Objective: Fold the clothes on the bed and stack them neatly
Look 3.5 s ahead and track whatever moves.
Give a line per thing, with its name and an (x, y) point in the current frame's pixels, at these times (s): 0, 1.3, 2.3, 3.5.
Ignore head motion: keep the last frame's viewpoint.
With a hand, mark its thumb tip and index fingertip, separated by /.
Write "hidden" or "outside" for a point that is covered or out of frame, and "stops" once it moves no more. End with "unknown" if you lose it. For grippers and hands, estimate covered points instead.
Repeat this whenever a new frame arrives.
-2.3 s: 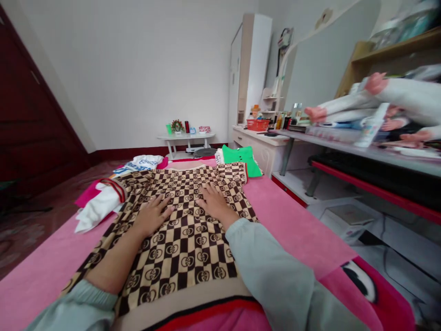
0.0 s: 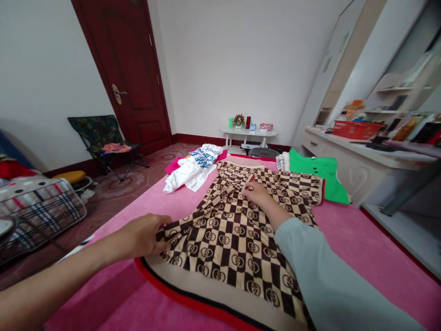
brown checkered and red shirt: (234, 225) (249, 223) (255, 211) (245, 202)
left hand: (168, 245)/(170, 235) (247, 195)/(247, 192) (240, 195)/(234, 185) (240, 193)/(233, 184)
right hand: (244, 191)/(244, 185) (247, 178)/(246, 178) (259, 170)/(261, 171) unknown

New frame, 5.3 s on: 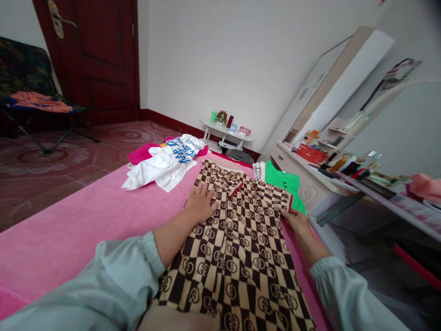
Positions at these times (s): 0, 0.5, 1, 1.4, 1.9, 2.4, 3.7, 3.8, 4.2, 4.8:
brown checkered and red shirt: (234, 234) (230, 231) (220, 219) (220, 218) (221, 221) (231, 225) (228, 230) (229, 228) (225, 229) (218, 236)
right hand: (282, 209)/(286, 209) (241, 190)/(239, 187) unknown

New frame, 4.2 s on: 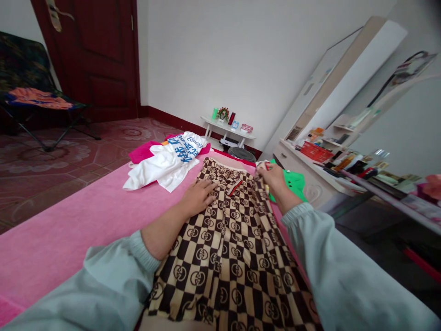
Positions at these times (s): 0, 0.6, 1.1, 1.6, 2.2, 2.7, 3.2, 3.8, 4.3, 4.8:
brown checkered and red shirt: (229, 230) (222, 238) (221, 237) (222, 232) (218, 232) (221, 226) (218, 219) (217, 217) (216, 218) (216, 220)
left hand: (215, 197)/(218, 185) (217, 194)/(221, 183) (220, 191)/(221, 188) (221, 198)/(225, 191) (218, 182)/(221, 179) (219, 186)/(221, 182) (220, 185)/(223, 180) (217, 185)/(220, 178) (218, 184)/(219, 181) (215, 184)/(218, 182)
right hand: (257, 170)/(259, 169) (280, 290)/(281, 281) outside/(225, 314) outside/(210, 316) outside/(198, 306) (223, 287)/(212, 283) (245, 172)/(243, 170) (232, 164)/(230, 159) (248, 175)/(247, 177) (236, 175)/(236, 170)

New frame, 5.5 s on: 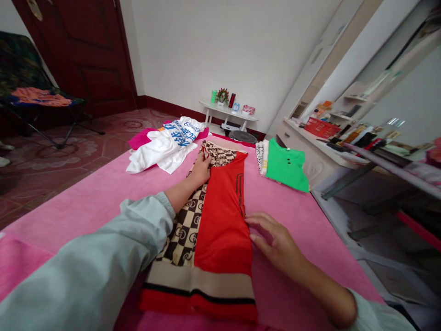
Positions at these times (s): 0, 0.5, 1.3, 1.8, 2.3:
brown checkered and red shirt: (212, 207) (215, 210) (213, 205) (212, 198) (216, 195)
left hand: (209, 170)/(214, 159) (190, 257)/(214, 263) (211, 258)/(210, 252) (208, 184)/(209, 174) (210, 162)/(209, 159)
right hand: (252, 234)/(244, 225) (249, 318)/(245, 320) (252, 227)/(240, 214) (216, 235)/(207, 219) (194, 248)/(180, 233)

